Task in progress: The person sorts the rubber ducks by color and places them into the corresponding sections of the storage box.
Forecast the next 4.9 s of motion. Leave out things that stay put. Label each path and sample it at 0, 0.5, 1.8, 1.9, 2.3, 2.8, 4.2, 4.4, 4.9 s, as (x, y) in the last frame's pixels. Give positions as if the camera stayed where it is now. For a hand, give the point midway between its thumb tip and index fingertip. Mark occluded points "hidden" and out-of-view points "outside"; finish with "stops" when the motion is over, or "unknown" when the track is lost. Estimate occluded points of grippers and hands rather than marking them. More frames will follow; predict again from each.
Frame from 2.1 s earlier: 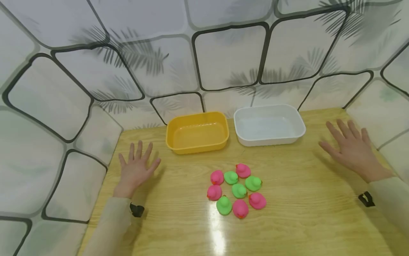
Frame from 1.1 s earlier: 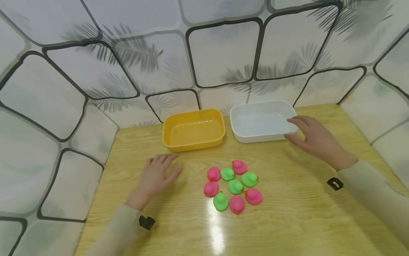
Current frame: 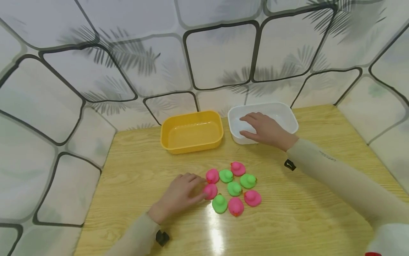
pink rubber duck: (210, 191) (211, 191) (198, 180) (196, 175) (186, 154) (181, 135) stops
left hand: (207, 188) (209, 190) (194, 178) (192, 173) (183, 153) (179, 134) (186, 146) (189, 152) (207, 171)
right hand: (241, 127) (225, 124) unknown

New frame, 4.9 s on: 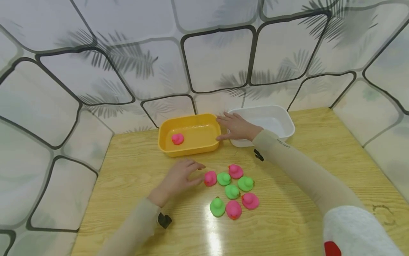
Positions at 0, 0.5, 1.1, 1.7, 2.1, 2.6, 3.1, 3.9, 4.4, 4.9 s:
pink rubber duck: (210, 178) (210, 179) (207, 172) (197, 145) (193, 138) (189, 139) (189, 146) stops
left hand: (205, 173) (211, 180) (206, 172) (196, 145) (193, 137) (189, 137) (188, 142) (210, 167) (230, 194) (236, 209)

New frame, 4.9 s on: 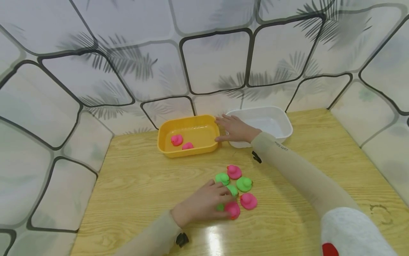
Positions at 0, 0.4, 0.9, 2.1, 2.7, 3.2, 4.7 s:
pink rubber duck: (233, 210) (233, 211) (233, 210) (199, 137) (194, 137) stops
left hand: (234, 208) (234, 212) (233, 210) (199, 137) (193, 131) (197, 138) (240, 192)

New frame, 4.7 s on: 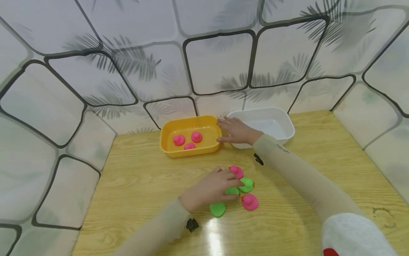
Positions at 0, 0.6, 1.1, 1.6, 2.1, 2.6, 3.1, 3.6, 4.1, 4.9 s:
pink rubber duck: (250, 202) (251, 203) (250, 200) (235, 176) (206, 145) (199, 136) (202, 144) stops
left hand: (241, 193) (248, 201) (248, 198) (232, 176) (204, 144) (197, 135) (198, 142) (206, 154) (225, 169) (236, 169)

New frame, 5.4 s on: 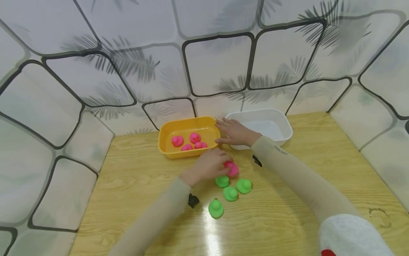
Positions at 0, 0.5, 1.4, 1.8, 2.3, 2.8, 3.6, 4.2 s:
pink rubber duck: (232, 169) (204, 150) (173, 148) stops
left hand: (231, 166) (204, 148) (173, 141) (178, 142) (193, 140) (211, 136) (226, 128) (229, 130)

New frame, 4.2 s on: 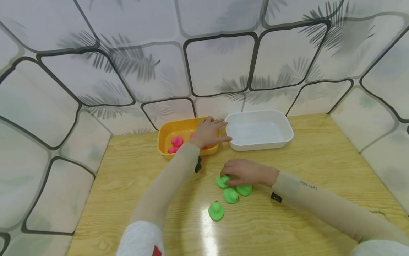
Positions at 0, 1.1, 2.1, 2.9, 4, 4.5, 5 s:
green rubber duck: (222, 181) (243, 135) (254, 136) stops
green rubber duck: (244, 190) (244, 190) (244, 190) (244, 190) (244, 187) (246, 186) (254, 178)
right hand: (223, 181) (244, 134) (241, 124) (246, 141) (244, 186) (248, 187) (255, 178)

